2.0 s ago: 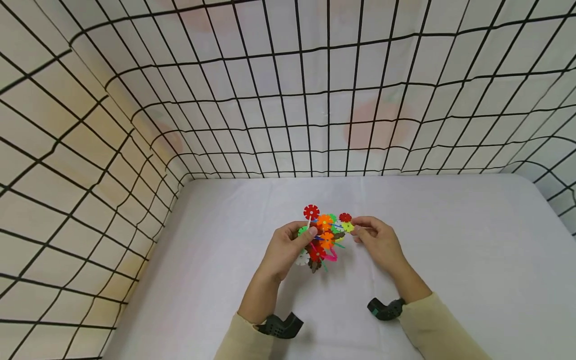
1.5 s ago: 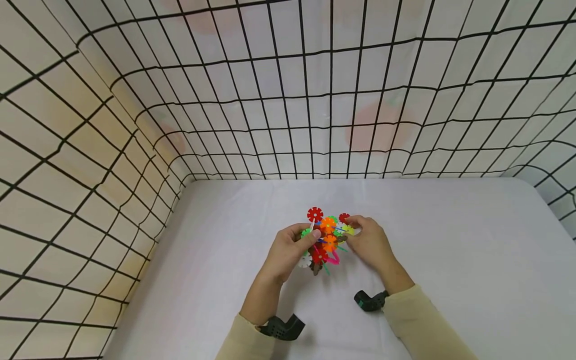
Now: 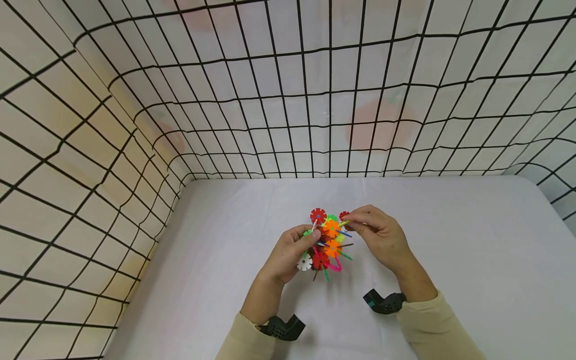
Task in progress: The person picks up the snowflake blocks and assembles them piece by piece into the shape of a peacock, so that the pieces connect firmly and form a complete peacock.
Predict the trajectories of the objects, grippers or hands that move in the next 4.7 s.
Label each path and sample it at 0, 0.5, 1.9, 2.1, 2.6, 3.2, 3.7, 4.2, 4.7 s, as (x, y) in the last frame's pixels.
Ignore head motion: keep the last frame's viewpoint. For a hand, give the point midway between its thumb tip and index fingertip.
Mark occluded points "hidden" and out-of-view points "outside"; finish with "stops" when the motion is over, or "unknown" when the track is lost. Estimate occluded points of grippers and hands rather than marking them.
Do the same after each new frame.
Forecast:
yellow snowflake block: (345, 223) (343, 225) (344, 226) (344, 227) (348, 234) (352, 239) (353, 240) (351, 237) (348, 236)
white snowflake block: hidden hidden (361, 226) (363, 226) (354, 221) (349, 227) (347, 229) (344, 227) (341, 228)
right hand: (351, 223) (348, 225) (367, 224) (367, 225) (358, 220) (356, 226) (354, 229) (350, 227) (347, 226)

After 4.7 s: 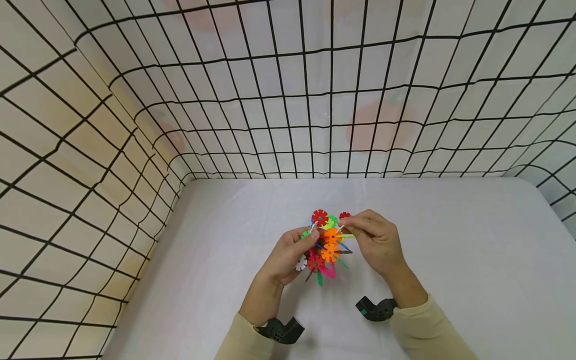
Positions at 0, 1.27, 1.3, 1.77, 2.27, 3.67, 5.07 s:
multicolored snowflake block assembly: (324, 248) (317, 237) (317, 237) (317, 236) (321, 247) (328, 267) (323, 260)
yellow snowflake block: (348, 236) hidden hidden hidden hidden (356, 259) (347, 252)
white snowflake block: (341, 228) (326, 211) (326, 211) (321, 208) hidden (351, 247) (344, 242)
brown snowflake block: hidden (315, 265) (315, 265) (314, 265) hidden (339, 229) (336, 223)
left hand: (328, 234) (312, 220) (311, 220) (309, 221) (317, 230) (333, 244) (326, 243)
right hand: (348, 225) (318, 256) (317, 256) (316, 257) (330, 250) (346, 226) (346, 225)

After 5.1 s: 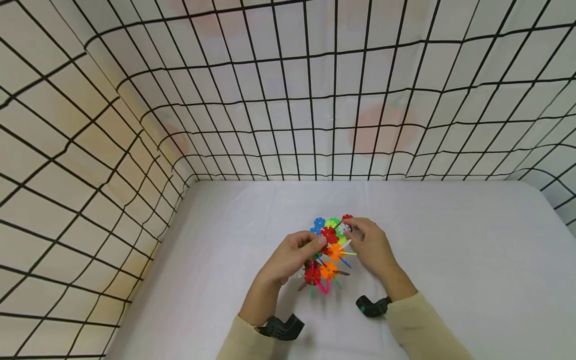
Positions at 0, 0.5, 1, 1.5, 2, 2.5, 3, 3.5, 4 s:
multicolored snowflake block assembly: (326, 261) (328, 260) (326, 257) (327, 259) (330, 262) (327, 256) (322, 237) (316, 221) (302, 220)
yellow snowflake block: (350, 254) (352, 251) (348, 245) (350, 248) (353, 252) (348, 242) (333, 213) (312, 196) (278, 205)
brown snowflake block: (338, 225) (338, 223) (331, 221) (333, 223) (335, 225) (329, 219) (311, 203) (285, 203) hidden
white snowflake block: (346, 229) (344, 230) (341, 229) (341, 230) (342, 233) (339, 225) (318, 207) (294, 199) hidden
left hand: (328, 245) (330, 242) (327, 235) (330, 237) (333, 243) (327, 235) (317, 222) (316, 217) (310, 214)
right hand: (349, 227) (349, 231) (348, 227) (348, 232) (349, 235) (349, 228) (341, 241) (343, 235) (343, 232)

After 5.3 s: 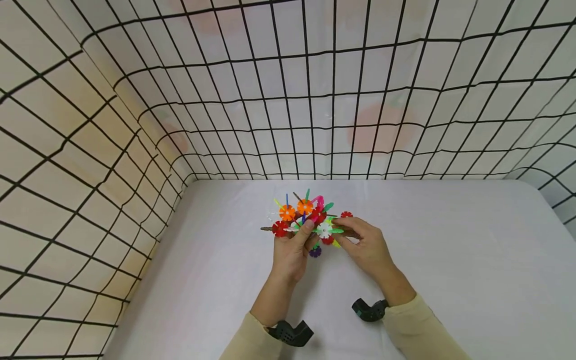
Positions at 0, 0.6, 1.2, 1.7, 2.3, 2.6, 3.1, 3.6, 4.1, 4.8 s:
multicolored snowflake block assembly: (303, 219) (303, 219) (304, 219) (308, 221) (309, 222) (310, 221) (310, 222) (308, 220) (308, 221) (343, 224)
yellow snowflake block: (278, 203) (279, 202) (280, 202) (285, 203) (286, 203) (286, 203) (287, 202) (286, 200) (285, 204) (321, 208)
green snowflake block: (337, 231) (324, 237) (312, 242) (314, 244) hidden hidden hidden hidden hidden hidden
yellow snowflake block: (337, 243) (339, 239) (342, 234) (341, 228) (341, 230) (342, 231) (341, 231) (340, 232) (341, 227) hidden
left hand: (311, 212) (311, 212) (313, 214) (317, 215) (319, 217) (318, 216) (317, 215) (316, 215) (317, 214) (338, 233)
right hand: (337, 231) (340, 240) (346, 235) (349, 229) (349, 230) (348, 232) (347, 232) (345, 234) (350, 224) (364, 214)

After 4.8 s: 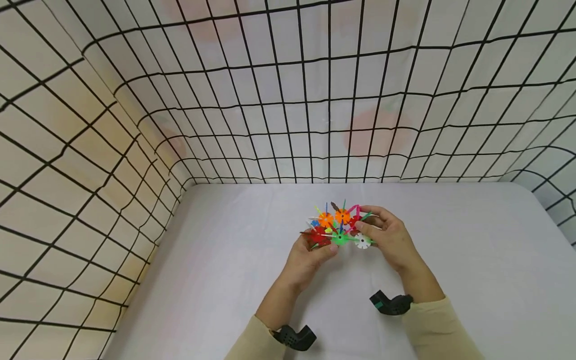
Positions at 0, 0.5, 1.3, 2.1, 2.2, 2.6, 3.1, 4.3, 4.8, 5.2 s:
multicolored snowflake block assembly: (339, 226) (387, 237) (403, 237) stops
yellow snowflake block: (318, 211) (366, 226) (380, 226) stops
green snowflake block: hidden (312, 247) (313, 249) (321, 250) (321, 250) (329, 239) (326, 238) stops
purple snowflake block: (314, 255) (314, 255) (309, 253) (310, 246) (310, 246) (311, 242) stops
left hand: (335, 235) (313, 237) (321, 246) (329, 254) (326, 253) (322, 249) (321, 244) (322, 238) stops
right hand: (360, 217) (404, 224) (424, 221) (328, 248) (329, 247) (336, 238) (333, 239) stops

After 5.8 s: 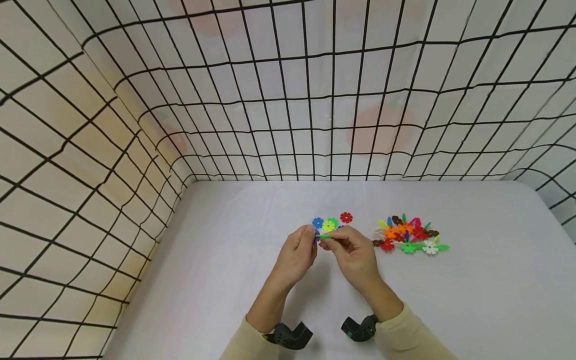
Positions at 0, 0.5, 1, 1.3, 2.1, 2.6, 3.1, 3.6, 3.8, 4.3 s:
green snowflake block: (324, 237) (317, 225) (313, 225) (312, 225) (314, 226) (299, 220) (300, 221) (302, 226) stops
purple snowflake block: (318, 238) (320, 237) (318, 237) (318, 236) (321, 238) (307, 227) (312, 226) stops
red snowflake block: hidden (328, 240) (328, 234) (328, 234) (329, 235) (316, 220) stops
purple snowflake block: (342, 229) (342, 229) (342, 229) (342, 229) (342, 229) (341, 232) (338, 231) (323, 234) stops
right hand: (328, 240) (330, 242) (331, 236) (332, 235) (331, 236) (342, 233) (341, 232) (329, 238) stops

